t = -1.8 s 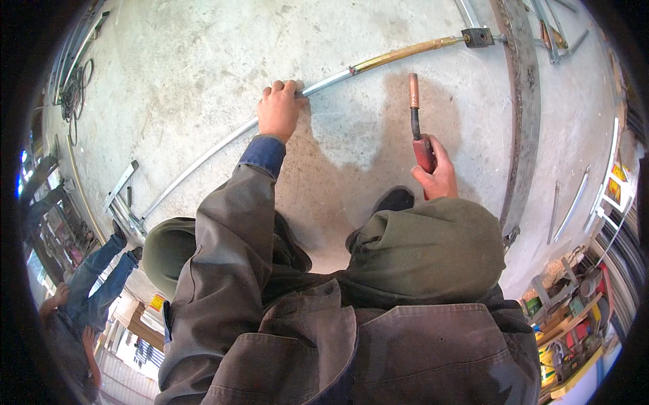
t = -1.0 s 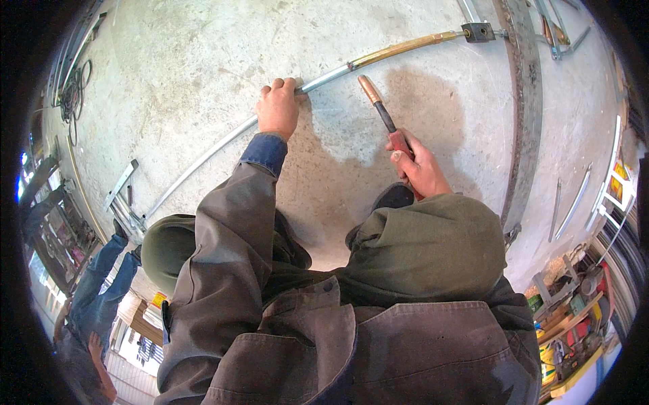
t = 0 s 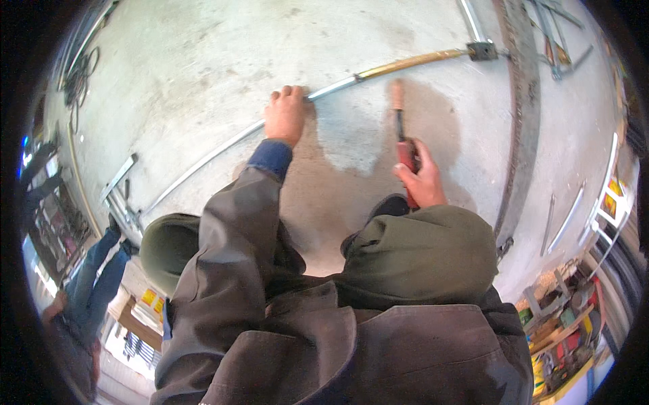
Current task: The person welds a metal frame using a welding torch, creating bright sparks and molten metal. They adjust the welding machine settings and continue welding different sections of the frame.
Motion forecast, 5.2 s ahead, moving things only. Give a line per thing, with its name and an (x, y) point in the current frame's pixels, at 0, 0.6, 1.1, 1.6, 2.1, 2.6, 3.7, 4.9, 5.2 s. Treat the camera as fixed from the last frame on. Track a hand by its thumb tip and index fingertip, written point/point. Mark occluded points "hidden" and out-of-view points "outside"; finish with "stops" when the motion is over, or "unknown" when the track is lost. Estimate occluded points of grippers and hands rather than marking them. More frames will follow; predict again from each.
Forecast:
long silver metal pipe with brass-colored end: (310, 97) (228, 158) outside stops
left hand: (307, 104)/(301, 94) (256, 133)/(247, 131) (221, 318)/(214, 310) (191, 294)/(193, 283) (103, 264)/(103, 254) (260, 362)/(252, 348) (353, 398)/(352, 390) (348, 391)/(349, 381) (349, 392)/(349, 381)
right hand: (400, 165)/(410, 140) (424, 107)/(429, 92) (378, 59)/(380, 52) (355, 39)/(359, 40) outside outside outside outside outside

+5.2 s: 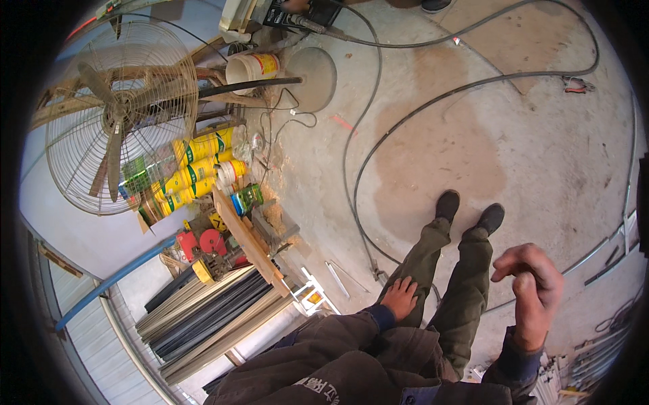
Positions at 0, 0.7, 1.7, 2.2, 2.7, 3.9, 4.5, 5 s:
left hand: (415, 299)/(415, 283) (415, 299)/(415, 284) (416, 292)/(415, 273) (372, 98)/(357, 81) (398, 306)/(409, 289) (448, 347)/(457, 341) (475, 351)/(479, 349) (474, 353)/(478, 352)
right hand: (522, 276)/(514, 253) (477, 301)/(474, 297) (478, 299)/(475, 295) (480, 297)/(478, 291) (450, 317)/(452, 309) (397, 314)/(398, 310) (447, 295)/(439, 295) (441, 303)/(437, 304)

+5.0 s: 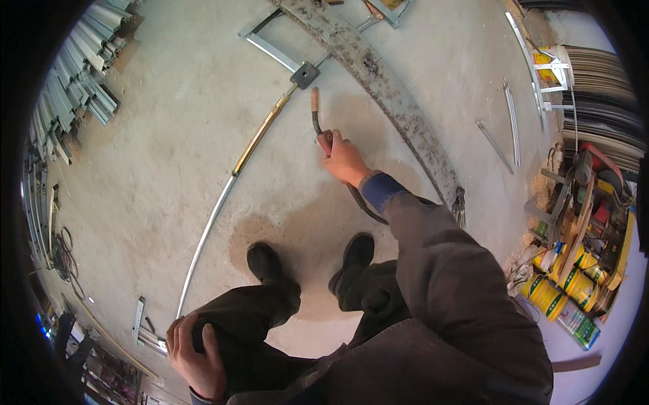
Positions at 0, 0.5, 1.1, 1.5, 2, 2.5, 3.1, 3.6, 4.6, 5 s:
welding torch with red handle: (323, 140) (420, 120) (401, 119) stops
left hand: (203, 330)/(193, 321) (214, 236)/(206, 223) (207, 207)/(202, 197) (206, 199)/(203, 189) (206, 200)/(201, 189) (204, 204)/(199, 193) (208, 205)/(200, 192) (203, 210)/(198, 199) stops
right hand: (328, 157)/(335, 138) (406, 130)/(401, 126) (391, 127)/(382, 125) (390, 126)/(382, 128) (387, 127)/(382, 128) (384, 126)/(380, 126) (395, 130)/(387, 121) (387, 127)/(377, 123) (390, 128)/(384, 126) (392, 130)/(385, 127)

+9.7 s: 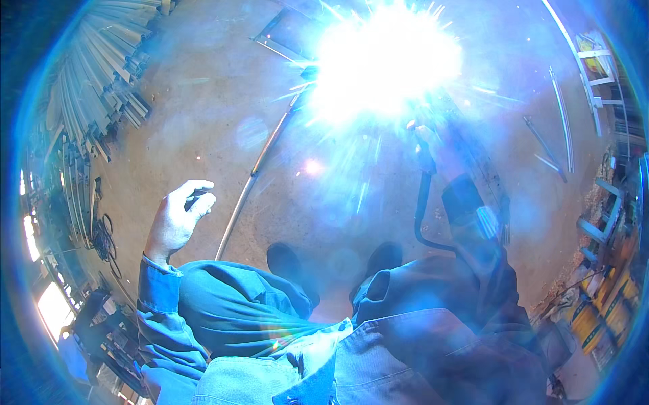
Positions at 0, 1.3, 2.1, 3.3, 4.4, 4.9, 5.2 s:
welding torch with red handle: (424, 117) (426, 113) (350, 157) (312, 217) (311, 207) stops
long silver metal pipe with brass-colored end: (232, 221) (232, 221) (232, 221) (241, 211) stops
left hand: (211, 198)/(211, 186) (206, 200)/(206, 191) (225, 229)/(215, 220) (245, 222)/(236, 212) stops
right hand: (419, 129)/(415, 121) (420, 127)/(413, 119) (352, 179)/(346, 172) (311, 231)/(308, 222) (308, 220)/(303, 207) stops

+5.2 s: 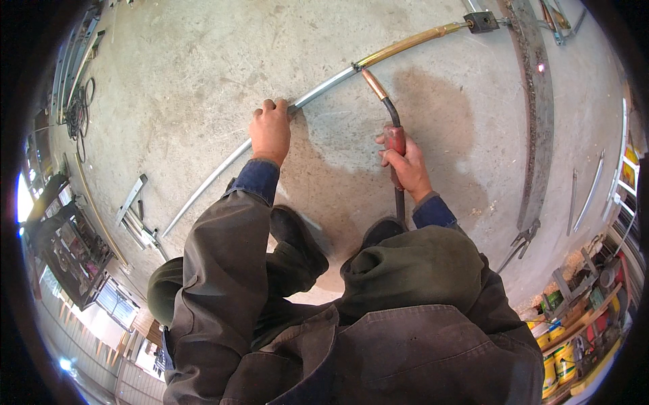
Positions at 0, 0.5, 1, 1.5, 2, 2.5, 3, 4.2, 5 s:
welding torch with red handle: (394, 137) (394, 136) (392, 137) (393, 136) (394, 136) (398, 135) (397, 136) (408, 139) (412, 138)
right hand: (387, 151)/(383, 136) (387, 151)/(383, 133) (386, 152)/(382, 134) (387, 150)/(382, 136) (384, 150)/(382, 135) (391, 149)/(386, 131) (390, 150)/(384, 137) (400, 154)/(399, 132) (404, 155)/(402, 133)

